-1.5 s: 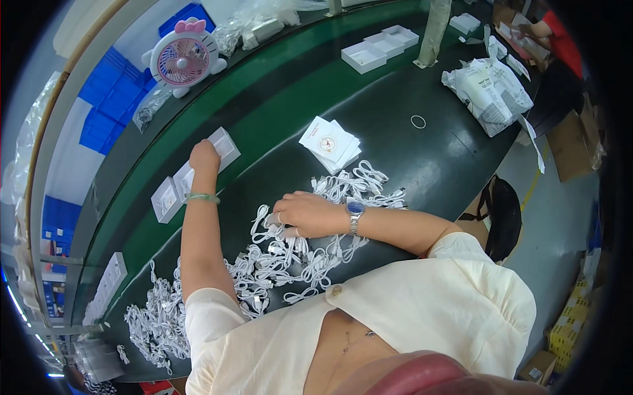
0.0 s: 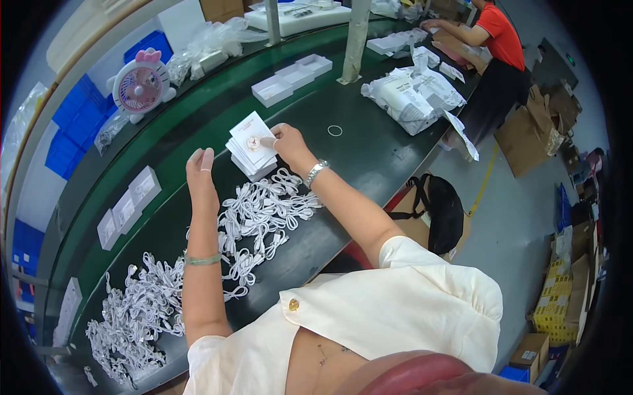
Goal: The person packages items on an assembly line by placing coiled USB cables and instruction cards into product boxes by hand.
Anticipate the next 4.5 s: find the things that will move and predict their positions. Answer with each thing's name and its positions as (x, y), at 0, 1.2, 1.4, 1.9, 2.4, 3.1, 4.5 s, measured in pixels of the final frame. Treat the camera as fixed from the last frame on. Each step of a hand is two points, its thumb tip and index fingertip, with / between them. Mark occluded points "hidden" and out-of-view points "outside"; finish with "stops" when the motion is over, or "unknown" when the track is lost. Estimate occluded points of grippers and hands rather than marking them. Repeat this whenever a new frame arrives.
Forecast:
stack of white instruction cards: (252, 141) (239, 156) (234, 159) (243, 158) (238, 155) (250, 154) (250, 154)
white instruction card: hidden hidden hidden hidden (261, 162) (284, 70) hidden
left hand: (207, 149)/(202, 147) (232, 152)/(236, 145) (227, 156)/(230, 148) (231, 152)/(230, 143) (240, 156)/(222, 147) (246, 160)/(226, 144) (154, 261)/(145, 268)
right hand: (265, 142)/(270, 137) (292, 73)/(297, 69) (260, 98)/(267, 102) (261, 144)/(264, 146) (259, 147)/(262, 140) (282, 55)/(284, 51) (196, 227)/(196, 220)

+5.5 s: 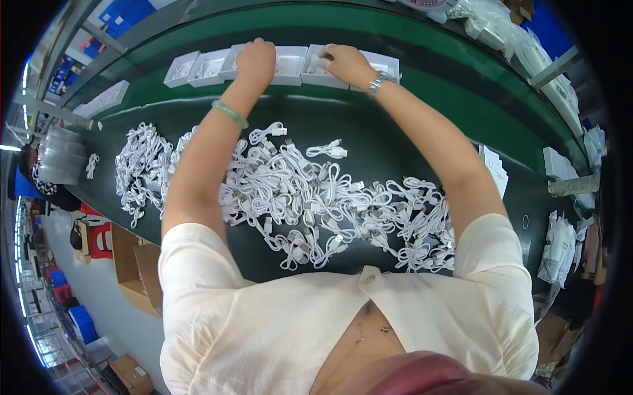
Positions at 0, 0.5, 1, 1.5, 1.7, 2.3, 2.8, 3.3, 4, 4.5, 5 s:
stack of white instruction cards: (494, 168) (494, 168) (494, 168) (494, 168) (494, 168) (488, 175) (493, 157) (525, 158) (514, 148) (509, 143) (514, 142)
white instruction card: hidden hidden hidden hidden hidden hidden hidden hidden hidden (547, 138) (519, 140)
coiled white USB cable: (267, 132) (280, 117) hidden hidden hidden hidden hidden hidden hidden hidden hidden
coiled white USB cable: (326, 150) (345, 136) hidden hidden hidden hidden hidden hidden hidden hidden hidden
left hand: (271, 58)/(264, 53) (301, 109)/(287, 106) (332, 62)/(333, 48) (324, 51)/(325, 43) (318, 51)/(315, 46) (481, 164)/(470, 161) (491, 146)/(490, 142) (528, 158)/(530, 154) (516, 151)/(514, 140) (515, 142)/(513, 134) (520, 139)/(518, 134)
right hand: (324, 63)/(325, 60) (356, 142)/(358, 134) (382, 160)/(388, 153) (519, 165)/(513, 163) (529, 194)/(523, 188) (496, 190)/(497, 185) (497, 170)/(498, 161) (536, 170)/(538, 165) (540, 144)/(541, 144) (554, 146)/(555, 140) (528, 143)/(536, 144)

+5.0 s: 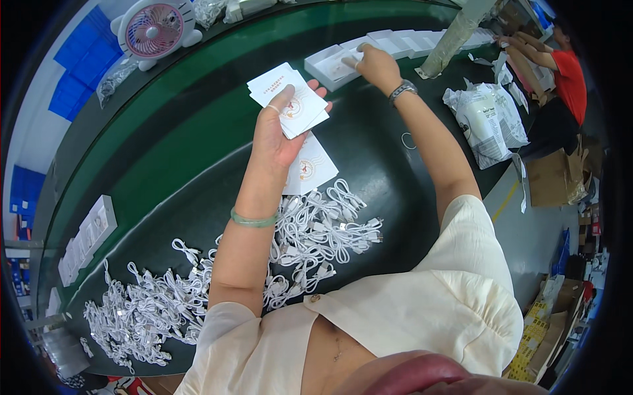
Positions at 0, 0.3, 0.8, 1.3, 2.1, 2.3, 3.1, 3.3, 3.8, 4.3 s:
stack of white instruction cards: (289, 99) (271, 95) (144, 131) (177, 144) (220, 119) (226, 119) (230, 116) (225, 116) (243, 103) (266, 109)
white instruction card: hidden hidden hidden hidden (251, 69) (289, 71) (254, 92) (254, 92) hidden hidden
white instruction card: hidden hidden hidden hidden hidden hidden hidden hidden (273, 95) (343, 63)
open white product box: (328, 67) (328, 67) (223, 125) (158, 166) stops
left hand: (292, 89)/(298, 79) (275, 86)/(281, 75) (139, 120)/(145, 109) (174, 133)/(179, 124) (224, 112)/(225, 100) (225, 113)/(232, 102) (227, 102)/(239, 96) (223, 109)/(233, 97) (257, 102)/(255, 86) (268, 104)/(271, 93)
right hand: (349, 61)/(362, 52) (338, 61)/(343, 53) (246, 107)/(257, 91) (232, 99)/(226, 91) (277, 63)/(280, 55) (307, 61)/(314, 47) (330, 51)/(333, 42) (271, 77)/(275, 68) (279, 87)/(279, 75) (346, 51)/(352, 41)

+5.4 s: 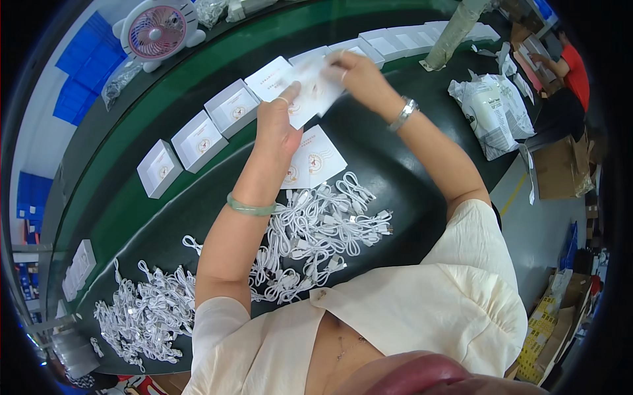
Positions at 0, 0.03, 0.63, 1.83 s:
stack of white instruction cards: (279, 89) (283, 93) (291, 93) (229, 168)
white instruction card: (318, 85) (318, 66) (374, 46) hidden
left hand: (295, 87)/(292, 76) (294, 86)/(292, 76) (293, 87)/(289, 77) (233, 162)/(218, 156)
right hand: (329, 68)/(327, 60) (334, 59)/(332, 52) (334, 64)/(339, 54) (327, 102)/(318, 96)

